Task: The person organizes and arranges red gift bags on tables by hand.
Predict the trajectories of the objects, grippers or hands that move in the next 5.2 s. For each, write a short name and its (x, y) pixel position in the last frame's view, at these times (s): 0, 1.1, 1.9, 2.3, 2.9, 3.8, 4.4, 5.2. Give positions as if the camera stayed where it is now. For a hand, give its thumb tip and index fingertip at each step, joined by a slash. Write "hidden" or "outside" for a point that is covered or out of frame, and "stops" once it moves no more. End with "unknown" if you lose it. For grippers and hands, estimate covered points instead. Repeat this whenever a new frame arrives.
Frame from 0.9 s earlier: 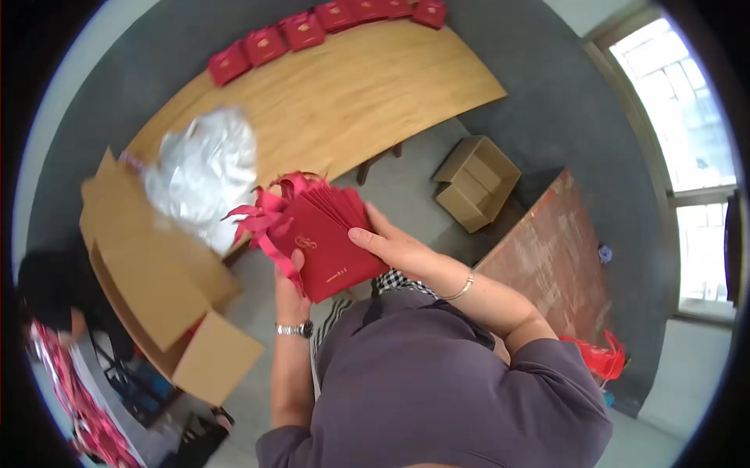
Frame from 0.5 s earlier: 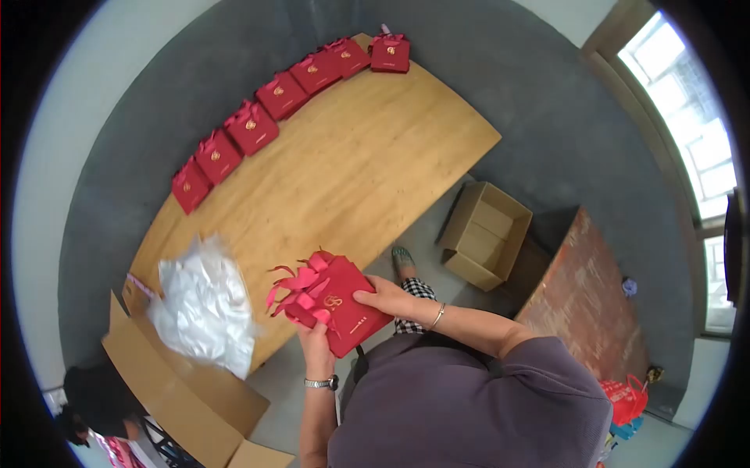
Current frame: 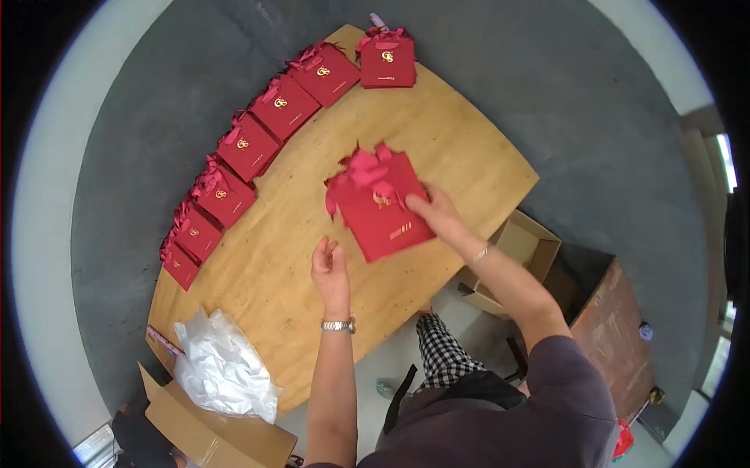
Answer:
stack of red gift bags: (380, 206) (360, 123) stops
single red gift bag: hidden hidden (372, 153) (370, 160) (357, 123) (358, 119) (355, 118) hidden
left hand: (340, 251)/(331, 242) (359, 363)/(351, 355) (362, 448)/(363, 450) (371, 426)/(367, 422) (372, 418)/(369, 415) (374, 411)/(370, 408) (237, 403)/(233, 391) outside
right hand: (407, 196)/(411, 181) (407, 118)/(426, 117) (382, 179)/(398, 173) (393, 157)/(401, 152) (378, 118)/(380, 115) (354, 108)/(338, 100) (353, 100)/(335, 86) (322, 420)/(310, 420)

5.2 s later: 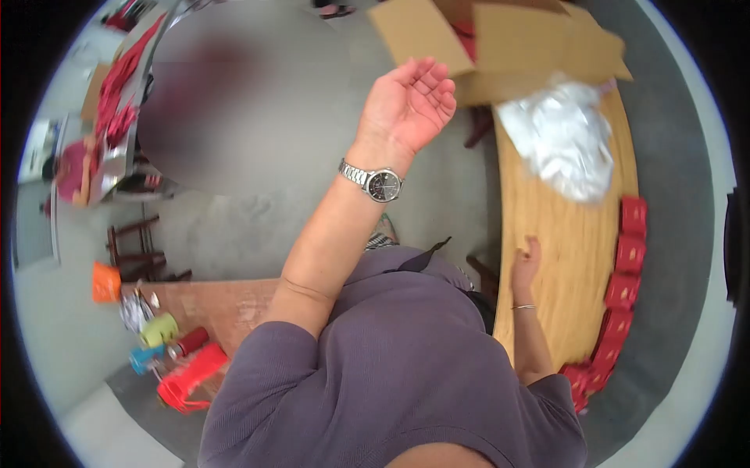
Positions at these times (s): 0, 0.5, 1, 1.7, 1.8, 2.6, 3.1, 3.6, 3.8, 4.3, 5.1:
stack of red gift bags: hidden hidden hidden (96, 146) (96, 146) (99, 140) (97, 104) (143, 27) (170, 10) outside outside
left hand: (409, 64)/(430, 64) (151, 123)/(154, 115) (115, 142)/(116, 138) (103, 166)/(104, 163) (104, 167)/(106, 164) (102, 148)/(107, 148) (96, 117)/(105, 111) (150, 35)/(165, 30) (171, 9)/(184, 8) outside outside
right hand: (522, 251)/(529, 239) (326, 109)/(320, 107) (196, 77)/(194, 80) (158, 105)/(157, 109) (148, 102)/(147, 105) (103, 132)/(111, 125) (95, 94)/(101, 96) (146, 0)/(138, 19) outside outside outside

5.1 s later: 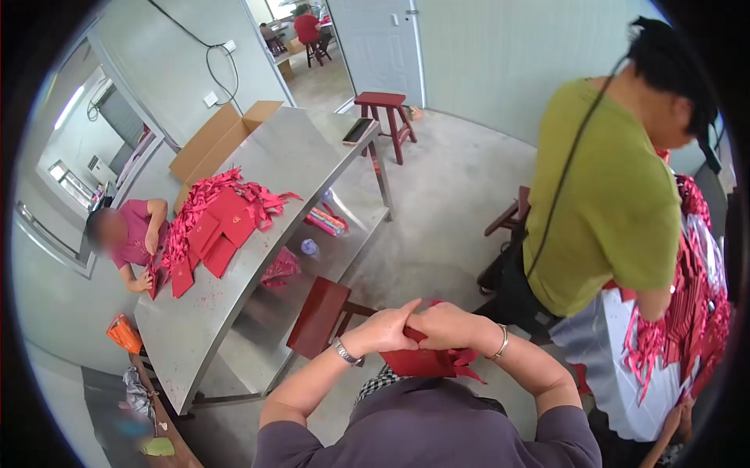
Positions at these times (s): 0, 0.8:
stack of red gift bags: (424, 353) (409, 152)
left hand: (416, 344)/(420, 296) (390, 162)/(401, 166)
right hand: (422, 341)/(416, 328) (414, 145)/(425, 135)

